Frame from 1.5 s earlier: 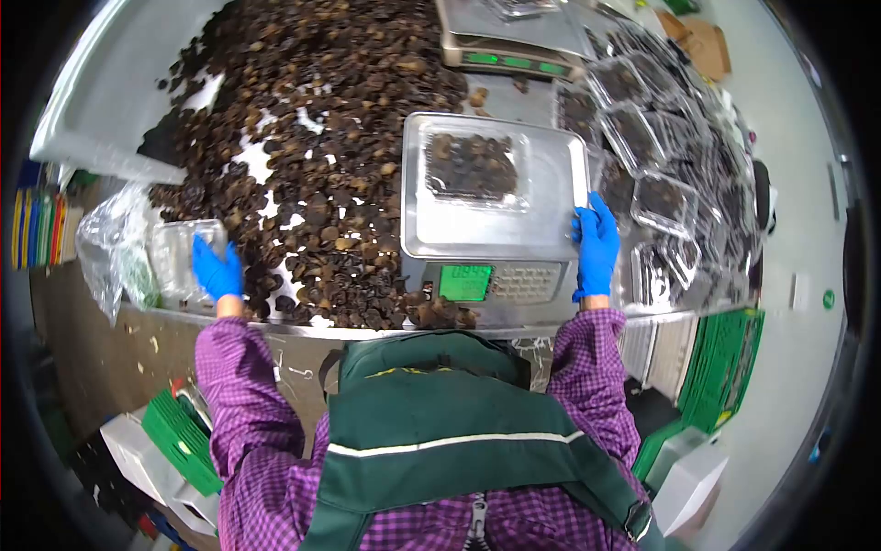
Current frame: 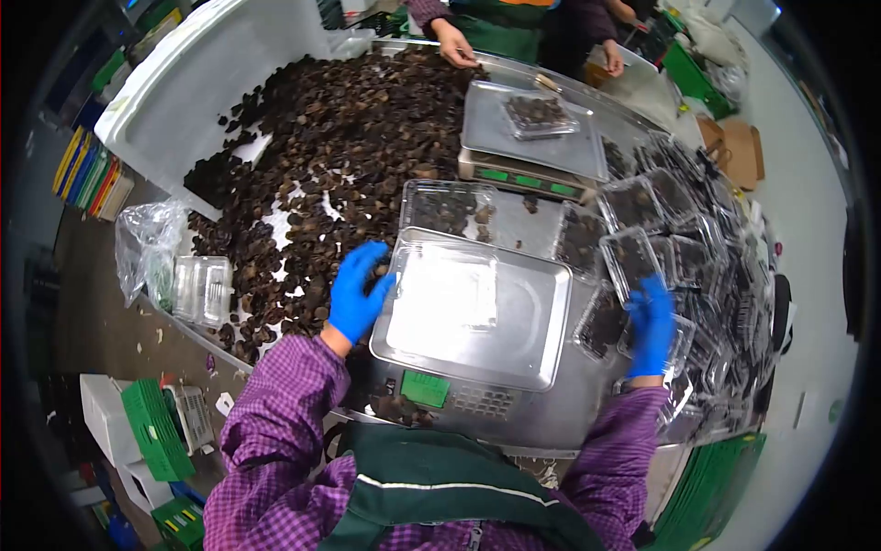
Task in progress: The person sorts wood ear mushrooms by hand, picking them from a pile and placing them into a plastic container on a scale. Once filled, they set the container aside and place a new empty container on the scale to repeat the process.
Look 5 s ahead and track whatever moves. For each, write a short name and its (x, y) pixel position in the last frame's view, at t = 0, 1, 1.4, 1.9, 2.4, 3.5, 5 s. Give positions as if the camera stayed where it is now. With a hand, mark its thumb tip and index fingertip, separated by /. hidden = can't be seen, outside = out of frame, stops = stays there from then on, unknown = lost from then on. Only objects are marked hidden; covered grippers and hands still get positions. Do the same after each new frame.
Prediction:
clear plastic clamshell container: (447, 280) (442, 291) stops
handful of wood ear mushrooms: hidden (359, 232) (444, 284) (449, 298) stops
left hand: (393, 280)/(383, 248) (353, 241)/(353, 220) (437, 302)/(441, 281) (390, 261)/(391, 240) (358, 293)/(354, 286) (333, 323)/(331, 291) (345, 235)/(343, 217)
right hand: (646, 295)/(652, 278) (482, 330)/(502, 305) (480, 328)/(499, 307) (479, 331)/(501, 310) (483, 327)/(498, 308) (499, 323)/(513, 308) (495, 295)/(504, 273)

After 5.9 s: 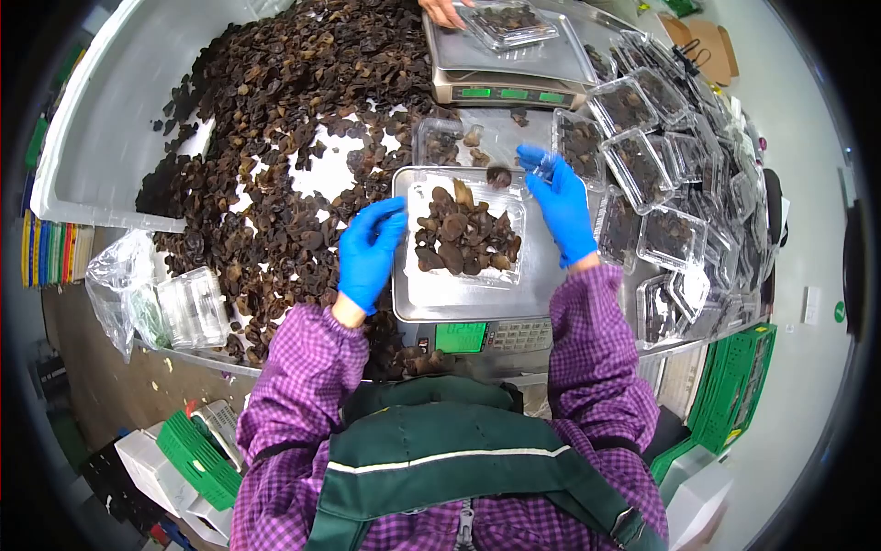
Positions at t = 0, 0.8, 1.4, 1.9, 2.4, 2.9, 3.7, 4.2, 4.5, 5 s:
clear plastic clamshell container: (468, 231) (474, 226) (474, 227) (474, 227) (563, 277) hidden hidden hidden hidden hidden
clear plastic clamshell container: hidden hidden (195, 311) (197, 296) (190, 311) (514, 234) (450, 206) (456, 200) (455, 213) (466, 243)
handful of wood ear mushrooms: (467, 234) (474, 225) (472, 224) (472, 224) (561, 271) hidden hidden hidden hidden hidden
handful of wood ear mushrooms: hidden hidden hidden hidden hidden hidden hidden (275, 103) (300, 179) (488, 246)
left hand: (400, 219)/(400, 201) (414, 265)/(410, 237) (248, 319)/(243, 314) (221, 312)/(219, 313) (156, 304)/(152, 297) (455, 272)/(473, 258) (249, 169)/(201, 165) (291, 118)/(276, 95) (304, 184)/(299, 169) (480, 258)/(493, 225)
right hand: (530, 182)/(530, 150) (520, 271)/(532, 233) (553, 276)/(562, 249) (507, 266)/(534, 242) (586, 297)/(586, 291) (760, 296)/(757, 293) (495, 216)/(518, 172) (503, 233)/(512, 193) (516, 246)/(516, 205) (525, 260)/(518, 228)

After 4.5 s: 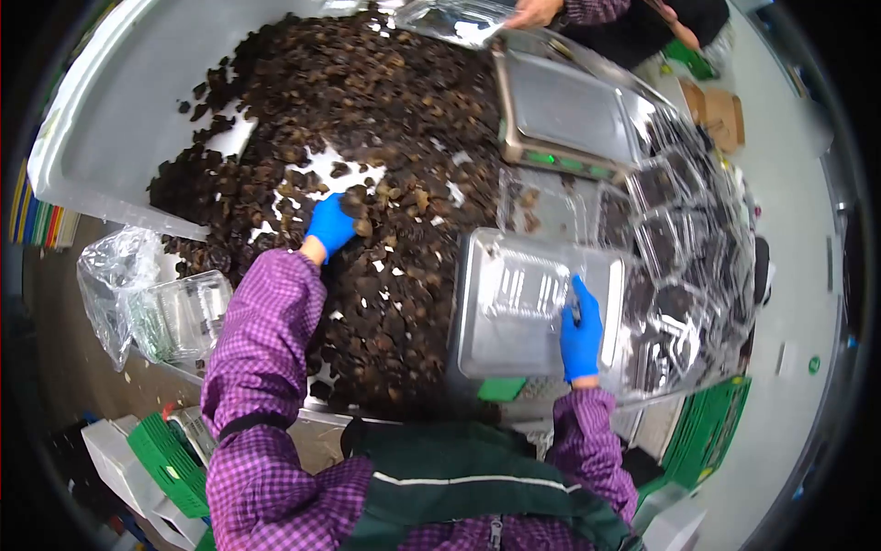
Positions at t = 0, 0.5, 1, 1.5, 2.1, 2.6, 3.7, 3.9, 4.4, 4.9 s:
clear plastic clamshell container: (529, 282) (531, 309) (542, 305) stops
handful of wood ear mushrooms: (355, 211) (552, 315) (542, 309) stops
left hand: (362, 218)/(356, 201) (545, 325)/(562, 299) (393, 311)/(377, 272) (394, 313)/(385, 301) (459, 322)/(454, 307) (581, 338)/(582, 301) (101, 321)/(101, 314) (109, 340)/(108, 331) (338, 355)/(325, 311) (368, 328)/(366, 316)
right hand: (571, 315)/(578, 281) (573, 326)/(574, 299) (604, 338)/(609, 313) (557, 359)/(586, 326) (532, 306)/(536, 288) (615, 328)/(621, 314) (334, 406)/(319, 398) (306, 400)/(291, 393) (330, 430)/(318, 417) (437, 427)/(434, 413)

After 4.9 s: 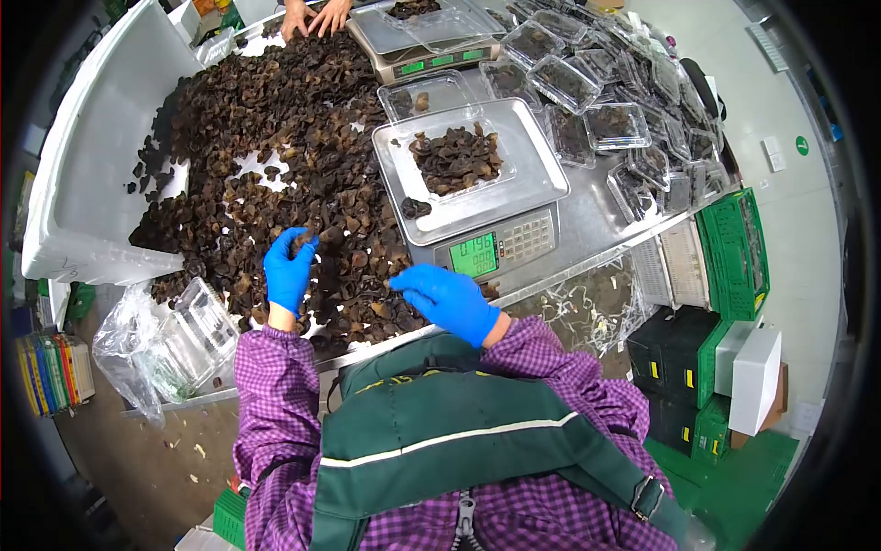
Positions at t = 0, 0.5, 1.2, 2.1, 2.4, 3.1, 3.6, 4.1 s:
clear plastic clamshell container: hidden hidden hidden hidden hidden (193, 333) (199, 316) (196, 313)
handful of wood ear mushrooms: (456, 160) (456, 160) (456, 160) (459, 151) (458, 151) (458, 148) (458, 148) (471, 151)
wood ear mushroom piece: (301, 244) (363, 207) hidden hidden hidden hidden hidden hidden
left hand: (313, 240)/(309, 232) (368, 220)/(356, 196) (399, 128)/(388, 114) (426, 194)/(413, 176) (426, 190)/(414, 172) (225, 305)/(202, 307) (234, 316)/(225, 324) (176, 336)/(174, 331)
right hand: (408, 297)/(396, 283) (418, 218)/(415, 211) (393, 307)/(400, 299) (508, 169)/(509, 159) (516, 165)/(508, 163) (558, 171)/(553, 164) (527, 171)/(532, 162) (509, 161)/(510, 164)

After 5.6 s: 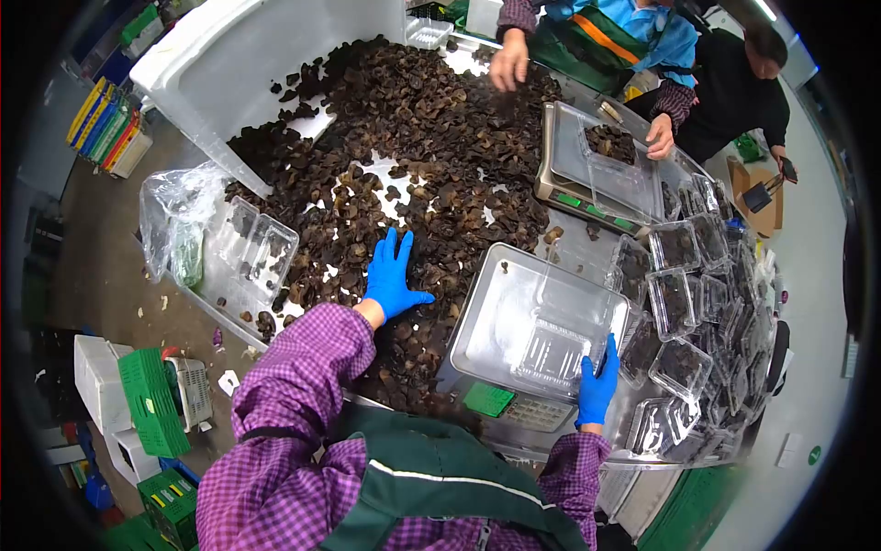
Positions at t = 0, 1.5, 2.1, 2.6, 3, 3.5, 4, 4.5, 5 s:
clear plastic clamshell container: (562, 350) (539, 334) stops
wood ear mushroom piece: hidden hidden hidden hidden (536, 312) (541, 304) (513, 293) (330, 274) (158, 252)
left hand: (429, 299)/(409, 231) (520, 308)/(533, 281) (402, 327)/(406, 304) (524, 347)/(533, 332) (525, 341)/(532, 325) (528, 332)/(544, 318) (508, 295)/(519, 294) (315, 277)/(335, 265) (153, 255)/(154, 251)
right hand: (587, 361)/(613, 337) (568, 365)/(592, 343) (546, 350)/(557, 320) (546, 344)/(551, 322) (565, 338)/(575, 328) (565, 339)/(576, 325) (564, 340)/(576, 326) (561, 343)/(575, 322) (532, 335)/(542, 311)

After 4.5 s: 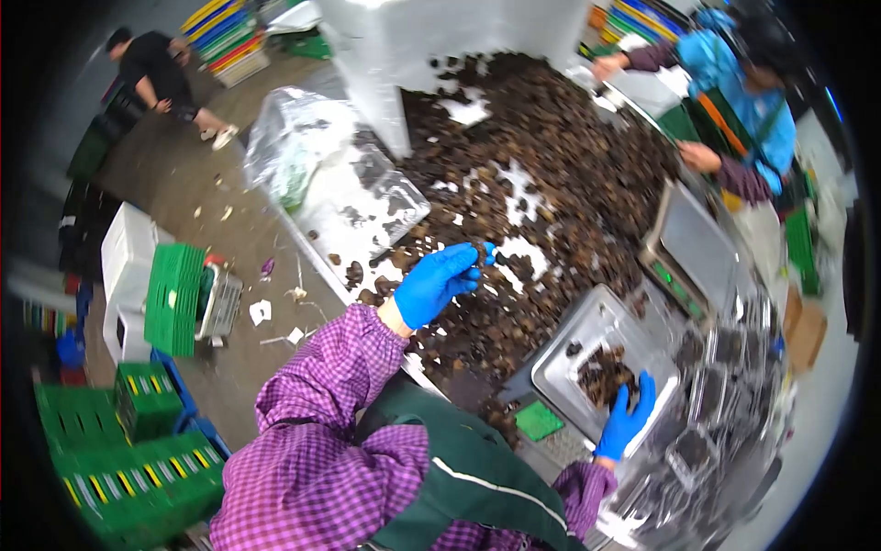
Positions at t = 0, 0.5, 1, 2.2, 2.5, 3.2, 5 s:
wood ear mushroom piece: (480, 253) (272, 159) hidden hidden hidden hidden hidden
left hand: (470, 251)/(486, 248) (267, 160)/(268, 156) (254, 134)/(256, 131) (498, 350)/(512, 333) (509, 338)/(511, 330) (619, 397)/(636, 392) (614, 375)/(617, 371)
right hand: (626, 391)/(644, 377) (609, 375)/(624, 357) (568, 342)/(576, 321) (607, 419)/(621, 405) (624, 445)/(637, 435) (627, 459)/(636, 451) (623, 456)/(629, 449)

